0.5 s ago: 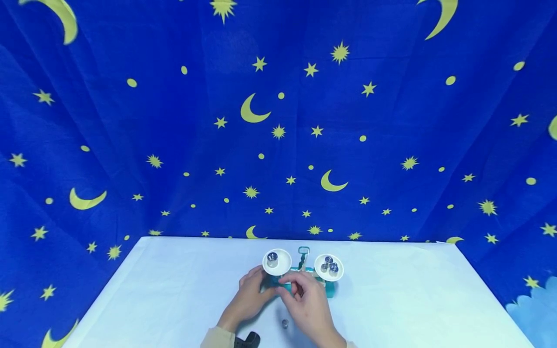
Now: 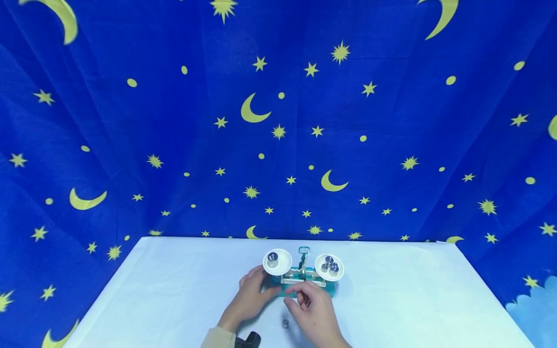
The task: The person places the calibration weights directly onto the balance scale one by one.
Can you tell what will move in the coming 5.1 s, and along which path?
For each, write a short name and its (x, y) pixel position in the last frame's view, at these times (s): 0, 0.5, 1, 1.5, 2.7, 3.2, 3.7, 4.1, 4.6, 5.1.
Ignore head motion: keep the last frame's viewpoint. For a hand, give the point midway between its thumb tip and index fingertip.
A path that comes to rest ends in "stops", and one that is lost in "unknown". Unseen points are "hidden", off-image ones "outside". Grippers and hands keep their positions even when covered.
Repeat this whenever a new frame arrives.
right hand: (282, 296) (290, 302) (289, 311) (291, 314) stops

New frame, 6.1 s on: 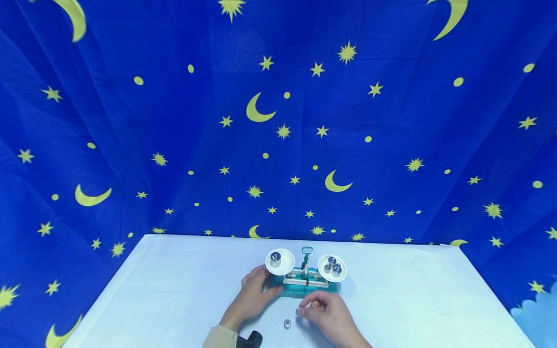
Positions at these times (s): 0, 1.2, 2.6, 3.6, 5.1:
medium silver calibration weight: (307, 305) (305, 283) (293, 264) (287, 261) (285, 260)
right hand: (296, 310) (295, 285) (284, 265) (283, 260) (289, 267)

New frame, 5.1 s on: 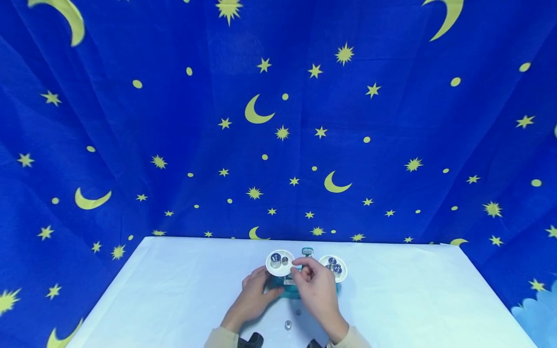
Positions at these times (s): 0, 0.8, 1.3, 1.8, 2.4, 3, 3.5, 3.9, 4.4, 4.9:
right hand: (289, 268) (296, 284) (300, 295) (302, 300) (298, 307) (296, 312) stops

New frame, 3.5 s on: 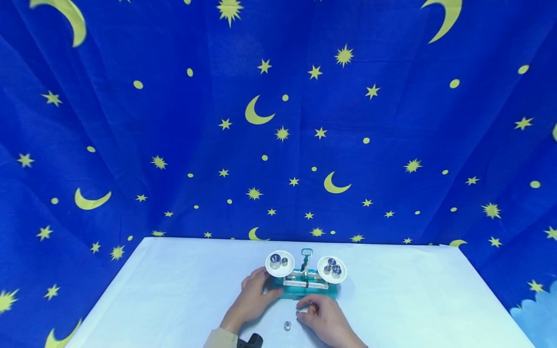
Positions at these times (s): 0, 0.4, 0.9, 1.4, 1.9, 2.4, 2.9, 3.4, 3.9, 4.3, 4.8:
tiny silver calibration weight: (298, 313) (298, 313) (298, 313) (298, 313) (298, 312) (298, 311) (298, 308) (299, 303) (297, 293) (295, 288) (293, 280)
right hand: (293, 312) (293, 313) (294, 314) (294, 315) (293, 314) (293, 313) (293, 310) (294, 305) (294, 295) (293, 290) (291, 282)

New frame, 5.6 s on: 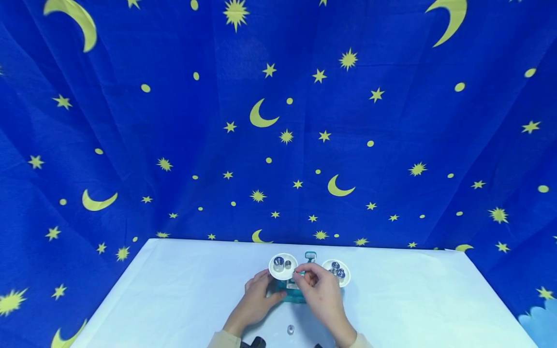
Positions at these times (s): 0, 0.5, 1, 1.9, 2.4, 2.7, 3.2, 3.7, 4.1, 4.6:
right hand: (292, 274) (290, 271) (288, 272) (287, 271) (286, 273) (287, 276) (292, 285) (294, 296) (293, 301) (290, 308)

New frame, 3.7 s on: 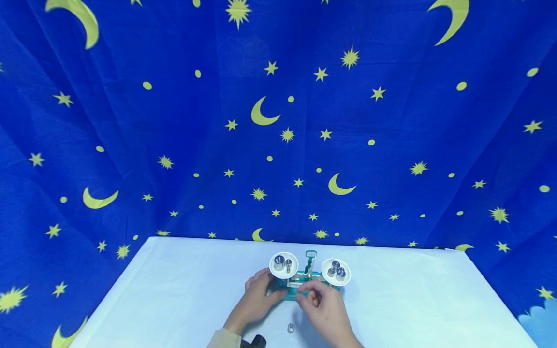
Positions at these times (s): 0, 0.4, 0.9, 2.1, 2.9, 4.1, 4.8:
right hand: (295, 295) (293, 300) (291, 307) (287, 325) stops

